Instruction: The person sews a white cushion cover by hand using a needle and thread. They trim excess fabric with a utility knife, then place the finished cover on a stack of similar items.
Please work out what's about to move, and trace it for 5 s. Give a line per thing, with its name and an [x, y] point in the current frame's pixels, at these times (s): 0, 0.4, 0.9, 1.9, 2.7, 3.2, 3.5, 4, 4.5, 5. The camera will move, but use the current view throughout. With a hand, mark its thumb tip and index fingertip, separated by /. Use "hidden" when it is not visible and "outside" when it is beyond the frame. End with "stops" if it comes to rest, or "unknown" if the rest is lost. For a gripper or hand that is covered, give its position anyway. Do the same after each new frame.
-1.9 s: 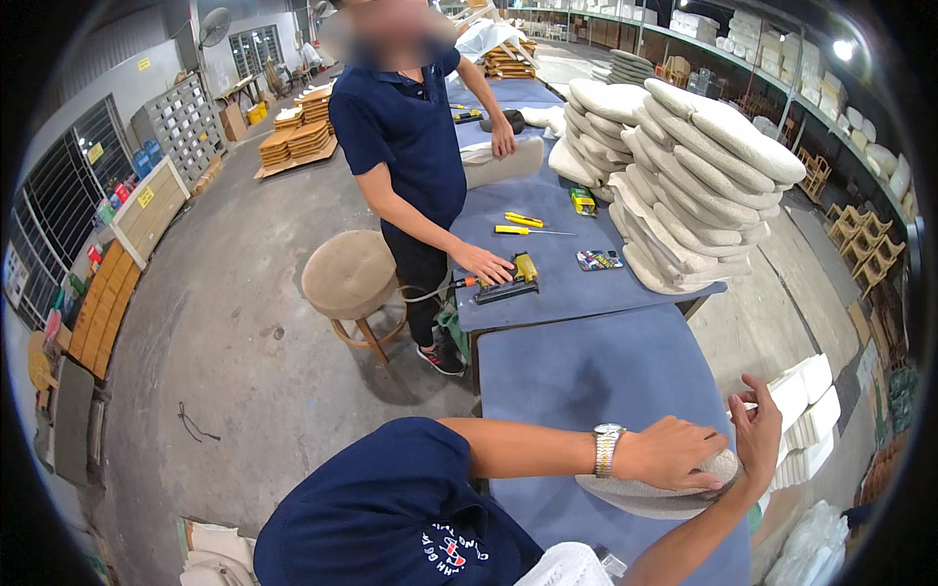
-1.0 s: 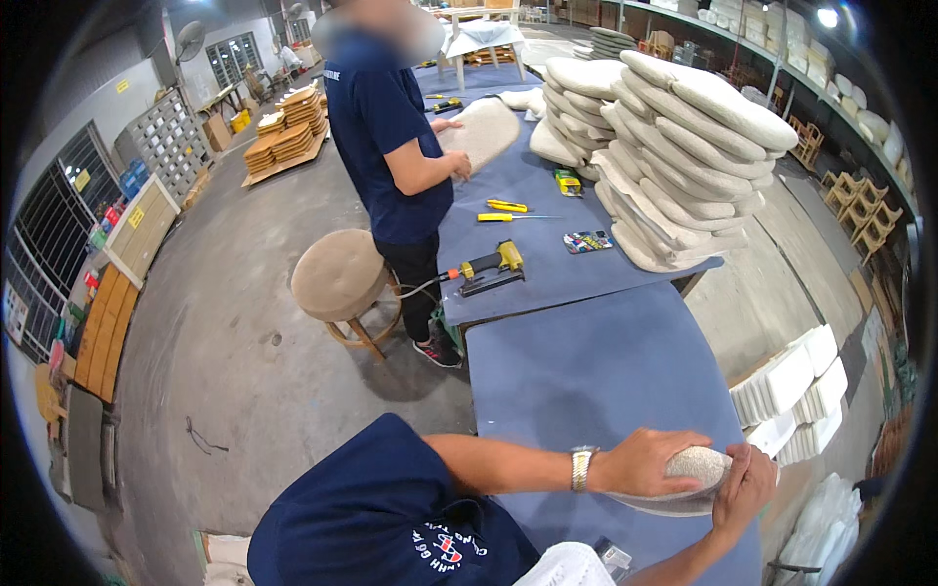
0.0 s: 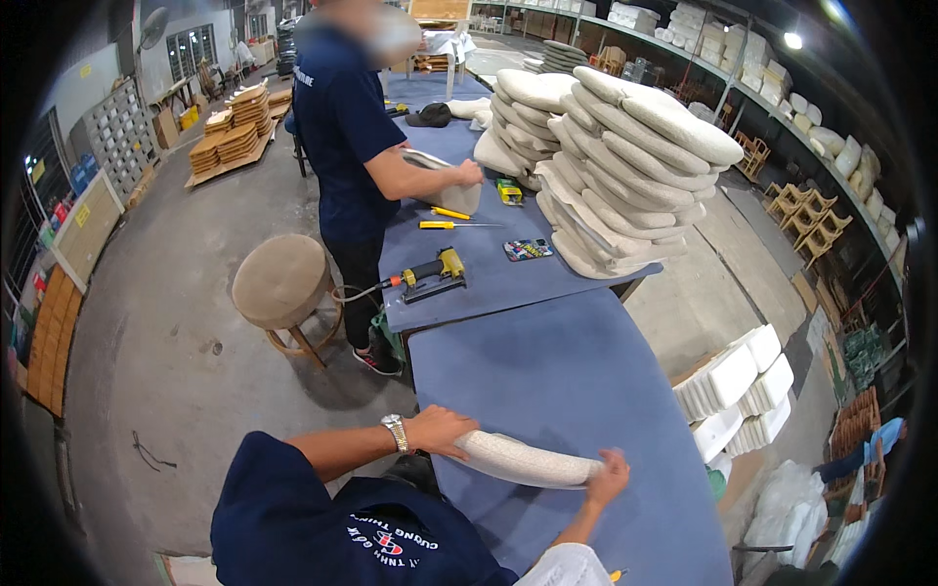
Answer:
cream fabric-covered cushion: [528, 463] [507, 461] [510, 460] [547, 463] [569, 454] [532, 470] [542, 487] [561, 484] [566, 481] [629, 464]
left hand: [471, 462]/[479, 433] [539, 494]/[542, 464] [531, 485]/[544, 449] [505, 468]/[509, 430] [584, 461]/[591, 419] [451, 486]/[469, 440] [463, 512]/[486, 474] [532, 513]/[565, 475] [538, 512]/[566, 472] [561, 505]/[586, 452]
right hand: [631, 459]/[611, 460] [614, 462]/[596, 470] [618, 460]/[601, 463] [651, 480]/[621, 476] [639, 460]/[624, 446] [643, 462]/[626, 457] [644, 460]/[642, 450] [580, 479]/[604, 468] [643, 457]/[628, 452] [734, 405]/[692, 415]

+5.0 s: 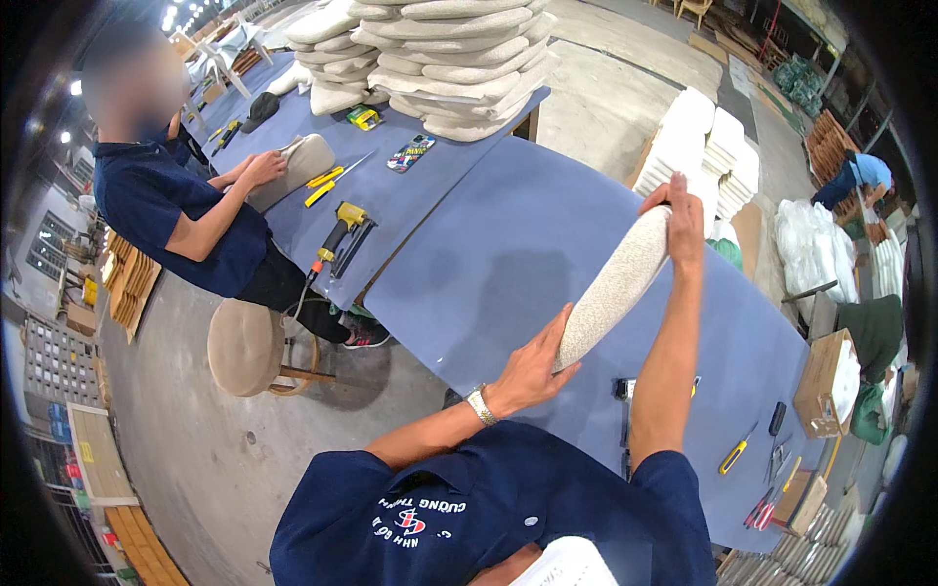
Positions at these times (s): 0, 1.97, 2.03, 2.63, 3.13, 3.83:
cream fabric-covered cushion: [616, 287] [514, 334] [516, 334] [532, 347] stops
left hand: [581, 363]/[567, 301] [476, 340]/[473, 342] [480, 333]/[479, 336] [496, 317]/[485, 295] [443, 335]/[418, 330] [453, 332]/[431, 327]
right hand: [682, 172]/[647, 204] [565, 354]/[577, 356] [565, 350]/[573, 356] [627, 412]/[633, 406] [700, 418]/[709, 424] [643, 352]/[647, 354]

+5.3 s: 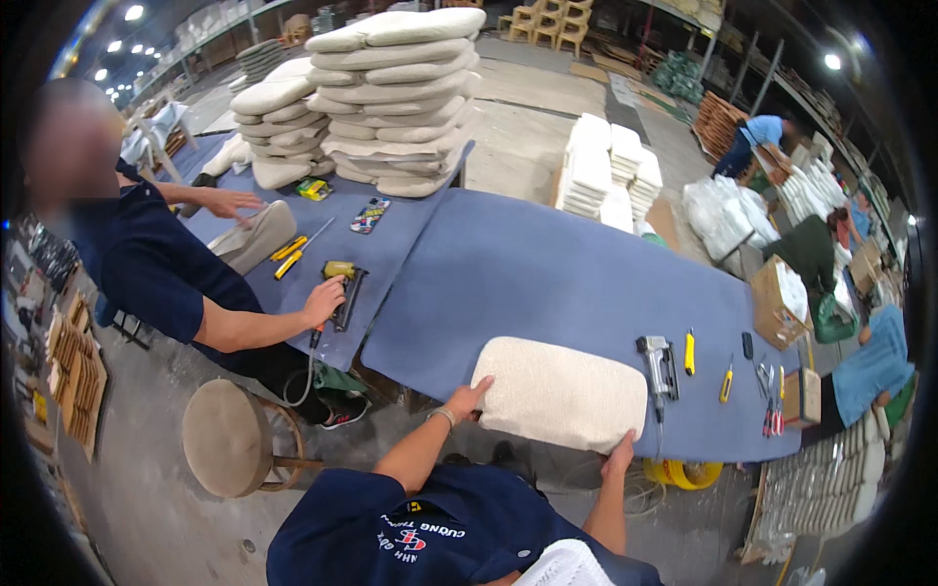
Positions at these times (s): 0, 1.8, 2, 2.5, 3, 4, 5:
cream fabric-covered cushion: [560, 393] [583, 352] [590, 345] [595, 382] [580, 390] [584, 380] [580, 390]
left hand: [491, 380]/[485, 400] [516, 374]/[514, 349] [514, 368]/[513, 345] [500, 422]/[509, 387] [483, 439]/[485, 409] [619, 361]/[619, 340] [616, 391]/[635, 360]
right hand: [635, 430]/[622, 430] [607, 355]/[598, 358] [671, 357]/[664, 359] [687, 356]/[659, 377] [648, 362]/[639, 375] [628, 372]/[622, 372] [646, 370]/[631, 379]

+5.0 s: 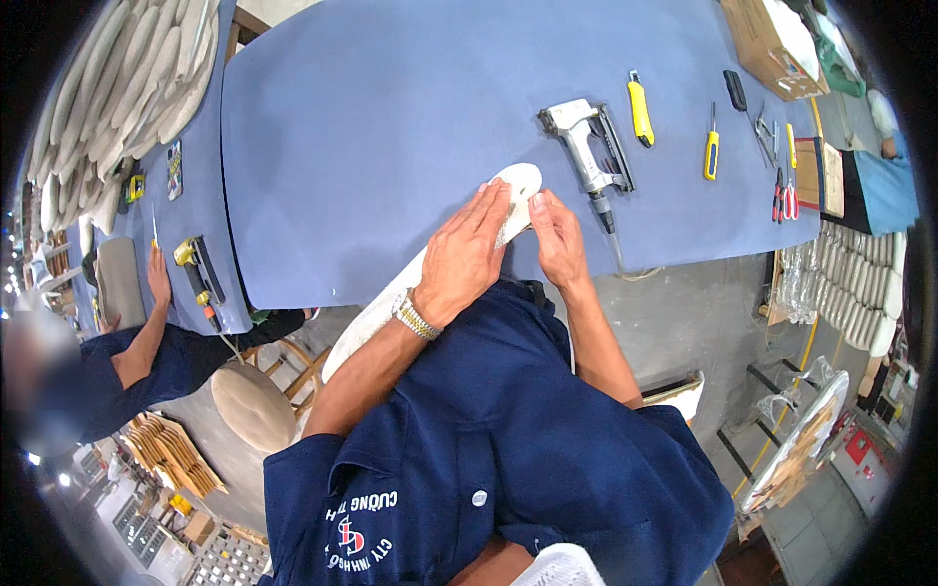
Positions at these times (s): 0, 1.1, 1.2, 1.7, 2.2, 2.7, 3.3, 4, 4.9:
cream fabric-covered cushion: [425, 274] [440, 276] [430, 261] [399, 210] [416, 223] [394, 211] [377, 228] [378, 222] [345, 183]
yellow and blue handled screwdriver: [712, 148] [712, 148] [712, 148] [712, 148] [712, 148] [712, 148] [605, 231] [380, 259] [270, 231]
left hand: [495, 238]/[506, 184] [337, 349]/[352, 334] [337, 353]/[326, 335] [303, 273]/[287, 265] [288, 292]/[294, 292] [289, 277]/[288, 259] [346, 274]/[339, 266] [336, 268]/[330, 266] [290, 270]/[279, 255]
right hand: [527, 200]/[514, 211] [533, 202]/[515, 203] [526, 201]/[509, 200] [610, 191]/[608, 193] [689, 146]/[706, 148] [699, 134]/[715, 134] [620, 249]/[620, 219] [370, 250]/[378, 255] [240, 231]/[259, 236]

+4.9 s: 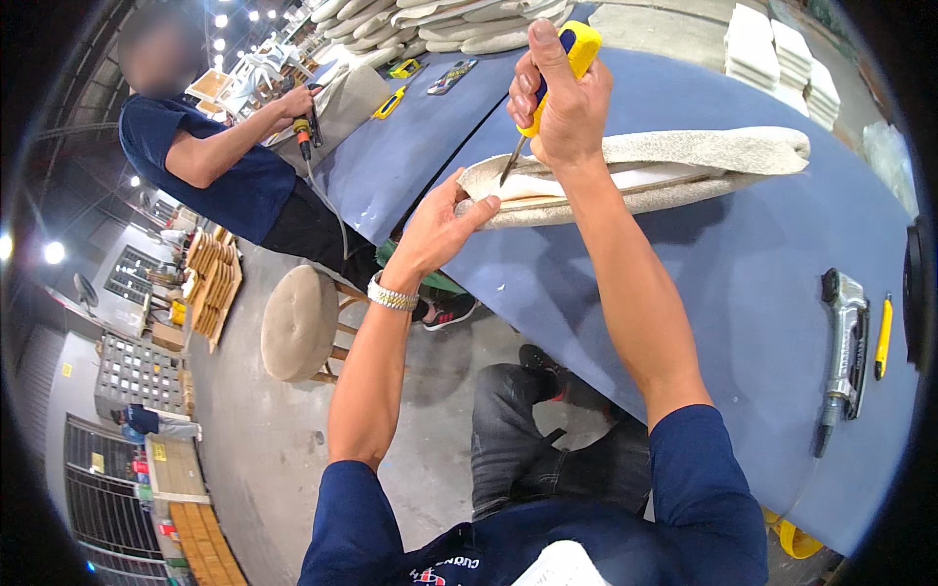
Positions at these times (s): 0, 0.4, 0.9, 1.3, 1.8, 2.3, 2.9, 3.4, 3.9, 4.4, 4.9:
cream fabric-covered cushion: [633, 173] [641, 200] [646, 224] [645, 272] [647, 266] [657, 272] [642, 261] [649, 270] [654, 274] [654, 263] [602, 265]
yellow and blue handled screwdriver: [542, 103] [512, 130] [484, 176] [476, 199] [464, 203] [475, 205] [472, 201] [472, 205] [457, 196] [460, 189] [529, 268]
left hand: [497, 196]/[495, 182] [477, 219]/[463, 214] [477, 242]/[470, 238] [485, 264]/[479, 243] [484, 258]/[469, 251] [484, 263]/[489, 234] [490, 253]/[493, 223] [491, 255]/[492, 228] [486, 258]/[487, 237] [487, 255]/[486, 228] [478, 235]/[489, 217]
right hand: [543, 23]/[539, 75] [471, 75]/[487, 114] [427, 160]/[452, 173] [425, 196]/[451, 207] [413, 200]/[437, 207] [423, 202]/[451, 206] [424, 175]/[447, 184] [422, 181]/[445, 190] [408, 175]/[430, 190] [407, 166]/[427, 180] [509, 304]/[494, 243]

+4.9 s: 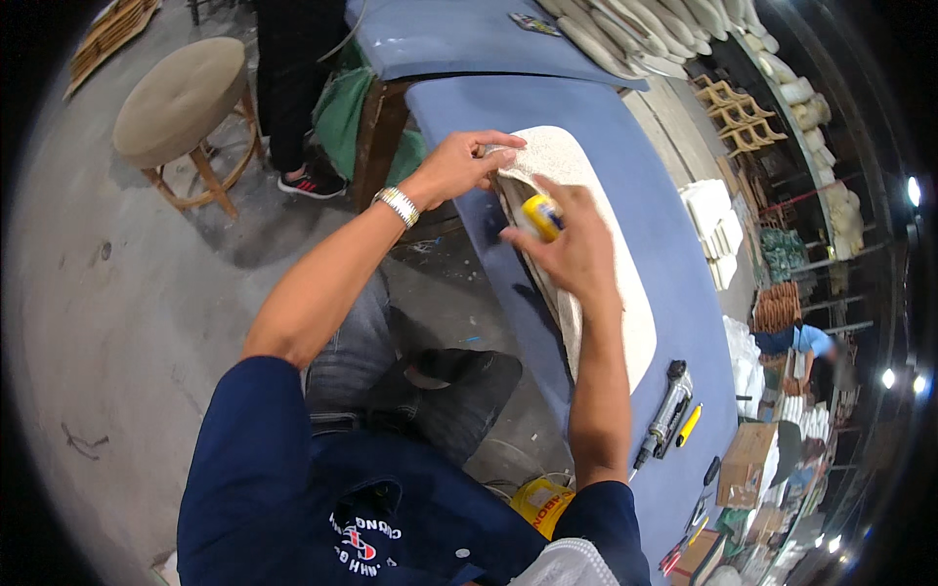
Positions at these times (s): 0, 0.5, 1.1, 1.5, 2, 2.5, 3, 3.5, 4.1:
cream fabric-covered cushion: [586, 256] [630, 296] [657, 291] [653, 273] [636, 265] [614, 279] [598, 216] [640, 281] [644, 279]
yellow and blue handled screwdriver: [544, 218] [657, 255] [690, 215] [681, 194] [612, 158] [749, 438] hidden hidden hidden
yellow utility knife: [689, 425] [689, 425] [689, 425] [689, 425] [689, 425] [689, 425] [682, 409] [753, 378] [620, 316]
left hand: [515, 159]/[522, 152] [602, 177]/[605, 178] [604, 231]/[612, 175] [580, 208]/[579, 165] [556, 212]/[582, 170] [496, 195]/[517, 175] [486, 165]/[496, 126] [540, 282]/[570, 240] [538, 285]/[570, 244]
right hand: [513, 232]/[541, 181] [633, 228]/[639, 229] [665, 201]/[666, 201] [650, 181]/[648, 176] [586, 166]/[594, 164] [788, 449]/[781, 438] [681, 404]/[687, 414] [745, 377]/[743, 364] [607, 337]/[622, 308]

